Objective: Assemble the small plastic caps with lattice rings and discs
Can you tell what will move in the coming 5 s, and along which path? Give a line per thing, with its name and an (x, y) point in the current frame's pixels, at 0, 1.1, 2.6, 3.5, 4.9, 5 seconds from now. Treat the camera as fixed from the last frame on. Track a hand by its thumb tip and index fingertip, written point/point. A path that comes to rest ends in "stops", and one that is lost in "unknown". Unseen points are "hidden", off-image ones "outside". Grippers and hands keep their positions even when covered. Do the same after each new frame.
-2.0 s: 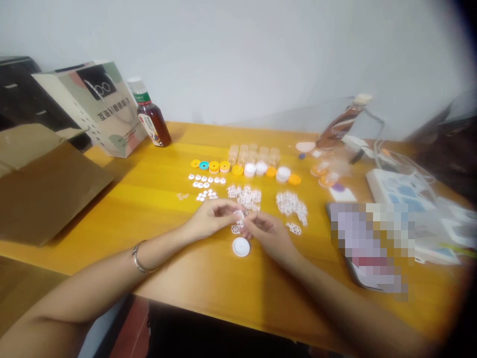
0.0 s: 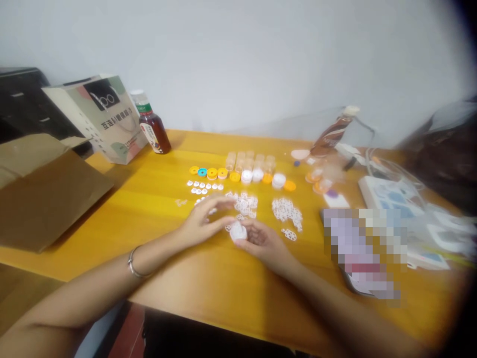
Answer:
clear plastic cover: hidden (233, 204) (238, 225) stops
left hand: (231, 216)/(234, 202) (231, 203)/(231, 190) (235, 226)/(240, 216) (232, 224)/(245, 217) (236, 230)/(248, 217) (237, 229)/(246, 216)
right hand: (236, 242)/(238, 229) (241, 231)/(237, 223) (239, 239)/(233, 230) (244, 235)/(242, 248) (239, 237)/(235, 231) (238, 236)/(235, 226)

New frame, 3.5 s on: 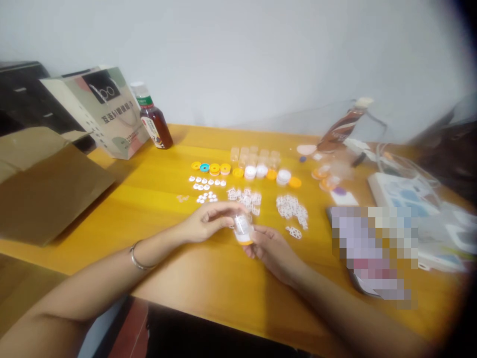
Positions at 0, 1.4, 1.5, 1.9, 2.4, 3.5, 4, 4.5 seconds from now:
white round cap with orange base: (244, 236) (246, 230) (248, 228) (245, 230) (242, 233) (241, 237) (247, 231) (249, 224)
left hand: (235, 221)/(249, 214) (239, 227)/(252, 214) (240, 226)/(250, 213) (237, 227)/(248, 206) (233, 224)/(244, 213) (235, 233)/(243, 225) (240, 231)/(248, 217) (249, 230)/(247, 223)
right hand: (248, 232)/(245, 245) (242, 235)/(238, 229) (241, 234)/(238, 223) (241, 234)/(236, 228) (239, 236)/(233, 227) (240, 242)/(233, 238) (253, 229)/(243, 244) (251, 230)/(243, 236)

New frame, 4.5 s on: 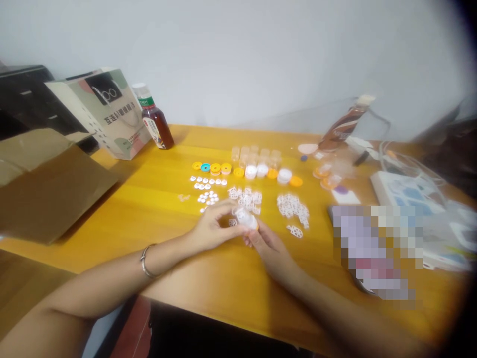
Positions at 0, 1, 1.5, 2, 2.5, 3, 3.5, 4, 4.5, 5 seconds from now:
white round cap with orange base: (250, 223) (248, 228) (298, 205) (338, 186) (333, 185) hidden hidden hidden hidden hidden
clear plastic cover: (241, 215) (247, 221) (297, 199) (336, 181) (332, 181) hidden hidden hidden hidden hidden
small white disc: (197, 186) (197, 186) (197, 186) (197, 186) (197, 186) (199, 186) (235, 224) (238, 235) (238, 231) (238, 231)
left hand: (250, 228)/(248, 222) (250, 241)/(238, 225) (251, 244)/(244, 227) (245, 242)/(241, 236) (236, 240)/(238, 240) (196, 183)/(199, 183) (231, 222)/(230, 223) (239, 236)/(239, 229) (206, 177)/(207, 172) (200, 166)/(197, 162)

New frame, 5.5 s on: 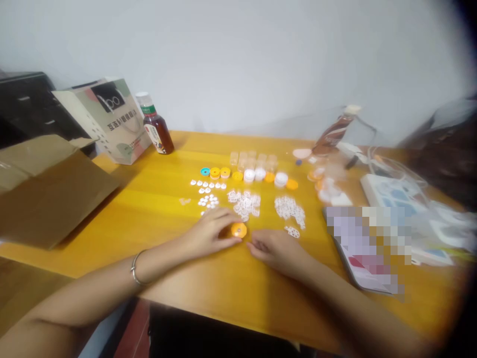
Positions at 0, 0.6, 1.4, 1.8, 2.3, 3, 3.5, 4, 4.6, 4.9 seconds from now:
tiny metal pin: hidden hidden hidden (188, 200) (198, 204) (234, 227) (238, 228) (238, 229) hidden hidden
left hand: (240, 239)/(246, 223) (225, 220)/(229, 210) (184, 202)/(184, 204) (182, 202)/(183, 206) (195, 206)/(197, 207) (231, 228)/(232, 227) (234, 230)/(239, 225) stops
right hand: (252, 244)/(265, 251) (252, 243)/(265, 252) (253, 244)/(267, 251) (253, 243)/(267, 251) (253, 239)/(266, 249) (237, 230)/(234, 233) (241, 226)/(240, 236) (242, 239)/(241, 226) stops

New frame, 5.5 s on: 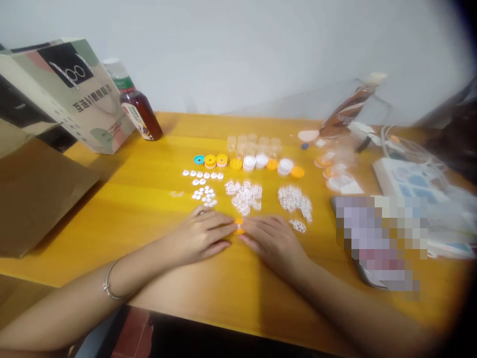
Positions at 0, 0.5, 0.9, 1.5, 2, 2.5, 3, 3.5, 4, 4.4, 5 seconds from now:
orange cap with center hole: (239, 227) (239, 226) (237, 226) (238, 231) (237, 236) stops
small white gear: hidden hidden hidden hidden hidden (205, 213) (209, 213) (235, 232) stops
left hand: (228, 243)/(240, 228) (228, 242)/(241, 226) (228, 241)/(241, 228) (228, 243)/(239, 233) (212, 219)/(222, 213) (203, 215)/(206, 213) (207, 214)/(211, 214) (232, 233)/(234, 231) (230, 233)/(234, 233) (225, 235)/(234, 234) (226, 243)/(236, 239)
right hand: (245, 234)/(241, 230) (245, 233)/(240, 230) (244, 234)/(239, 232) (243, 236)/(240, 234) (243, 238)/(238, 230) (241, 239)/(238, 225) (241, 240)/(237, 230) (239, 242)/(234, 230) stops

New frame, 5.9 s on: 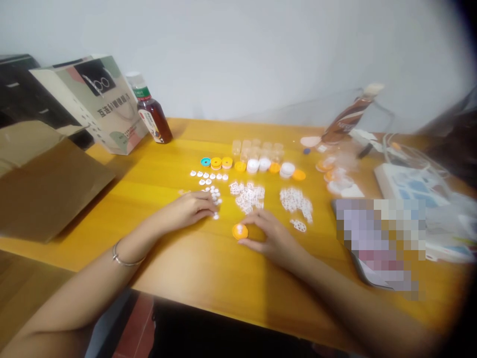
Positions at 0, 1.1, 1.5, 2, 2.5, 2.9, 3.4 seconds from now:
orange cap with center hole: (240, 232) (240, 231) (242, 231) (243, 232) (243, 232) (244, 223) (244, 223)
small white gear: (239, 229) (239, 228) hidden hidden hidden (244, 220) (245, 220)
small white gear: (215, 212) (220, 208) (240, 230) (240, 232) (240, 234) (244, 226) (243, 226)
left hand: (214, 213)/(218, 216) (217, 212)/(218, 209) (232, 238)/(235, 238) (233, 236)/(239, 237) (231, 232)/(238, 233) (240, 230)/(243, 218) (239, 224)/(244, 216)
right hand: (242, 239)/(242, 228) (242, 240)/(242, 226) (247, 237)/(240, 227) (245, 238)/(240, 228) (245, 237)/(241, 228) (245, 234)/(246, 220) (246, 220)/(246, 219)

